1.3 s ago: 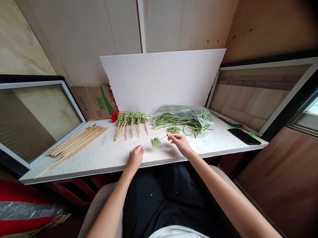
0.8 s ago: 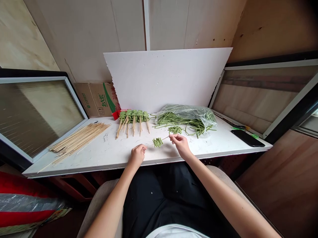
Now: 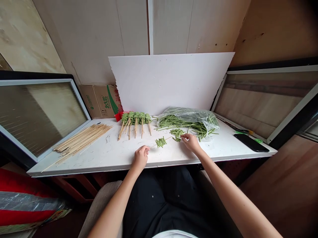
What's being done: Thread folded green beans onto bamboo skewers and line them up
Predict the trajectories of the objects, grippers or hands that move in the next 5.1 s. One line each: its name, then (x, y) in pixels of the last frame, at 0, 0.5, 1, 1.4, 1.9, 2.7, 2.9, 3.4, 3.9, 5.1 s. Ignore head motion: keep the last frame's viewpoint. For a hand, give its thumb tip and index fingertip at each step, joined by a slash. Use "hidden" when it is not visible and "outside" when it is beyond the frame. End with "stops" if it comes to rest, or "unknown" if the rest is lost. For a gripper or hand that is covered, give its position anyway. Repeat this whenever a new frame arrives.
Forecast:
right hand: (181, 136)/(180, 138) (177, 137)/(177, 139) (180, 136)/(179, 137) (180, 139)/(176, 138) (178, 140)/(175, 140) (178, 140)/(175, 140) (177, 140)/(175, 141) (176, 142)/(175, 143) (174, 140)/(173, 141) (175, 139)/(175, 138)

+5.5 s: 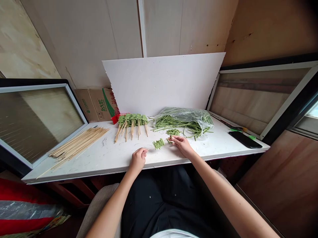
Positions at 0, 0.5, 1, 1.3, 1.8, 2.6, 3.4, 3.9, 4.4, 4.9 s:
short green bean piece: (170, 138) (171, 138) (170, 139) (170, 139) (171, 139) (168, 140) (164, 142) hidden hidden hidden
right hand: (172, 138)/(170, 137) (172, 139)/(170, 137) (172, 139)/(170, 138) (172, 140)/(170, 139) (172, 139)/(171, 140) (169, 140)/(170, 142) (167, 142)/(166, 142) (170, 142)/(172, 144) (172, 139)/(170, 138) (173, 139)/(169, 140)

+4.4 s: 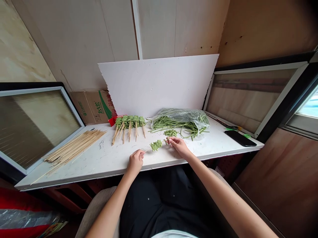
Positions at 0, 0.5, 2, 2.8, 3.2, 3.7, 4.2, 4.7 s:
short green bean piece: (167, 140) (167, 140) (168, 140) (165, 141) (162, 143) hidden hidden hidden
right hand: (169, 140)/(167, 139) (170, 140)/(166, 141) (169, 140)/(167, 140) (166, 140)/(166, 141) (163, 143)/(163, 145) (168, 141)/(166, 140) (167, 139)/(167, 140) (171, 139)/(169, 140)

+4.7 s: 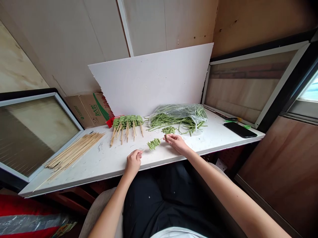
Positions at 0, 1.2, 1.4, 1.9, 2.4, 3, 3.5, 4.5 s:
short green bean piece: (165, 137) (164, 137) (164, 137) (164, 137) (163, 137) (161, 138) (157, 141) (159, 140)
right hand: (168, 136)/(166, 138) (166, 138)/(165, 141) (166, 137)/(165, 140) (165, 137)/(165, 139) (164, 138)/(164, 139) (162, 139)/(163, 141) (159, 141)/(159, 144) (158, 143)/(158, 144)

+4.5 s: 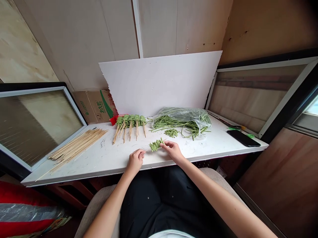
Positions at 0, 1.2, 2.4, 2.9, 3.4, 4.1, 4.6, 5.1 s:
bamboo skewer with green bean pieces: (156, 145) (142, 145) (143, 145) (143, 145) (141, 145) (140, 147) (137, 147) (129, 151)
long green bean: hidden hidden hidden hidden (180, 118) (164, 101) (160, 110) (158, 133)
left hand: (143, 152)/(145, 154) (131, 150)/(132, 152) (133, 151)/(135, 153) (133, 151)/(134, 153) (133, 151)/(134, 153) (133, 151)/(134, 153) (129, 151)/(132, 153) (117, 152)/(120, 155)
right hand: (161, 144)/(161, 145) (173, 140)/(171, 140) (181, 129)/(180, 126) (178, 126)/(179, 125) (181, 120)/(179, 120) (163, 102)/(165, 98) (159, 109)/(160, 108) (158, 132)/(161, 129)

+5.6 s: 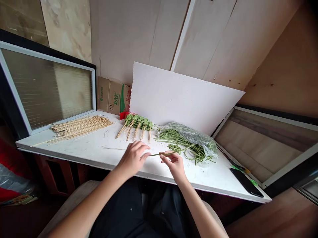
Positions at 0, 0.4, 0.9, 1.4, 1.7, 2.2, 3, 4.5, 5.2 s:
long green bean: (162, 154) (158, 170) (155, 156) (155, 157) (147, 164) (146, 166) (145, 165) (147, 167) (144, 167)
left hand: (149, 153)/(151, 150) (167, 171)/(173, 171) (156, 157)/(157, 158) (156, 157)/(156, 158) (161, 164)/(161, 162) (157, 163)/(158, 169) (161, 162)/(160, 168) (166, 169)/(167, 169) (164, 167)/(164, 165)
right hand: (162, 157)/(163, 155) (150, 169)/(152, 172) (169, 163)/(169, 157) (172, 158)/(170, 156) (165, 162)/(163, 162) (163, 166)/(161, 169) (166, 162)/(163, 165) (166, 167)/(169, 168) (182, 157)/(182, 162)

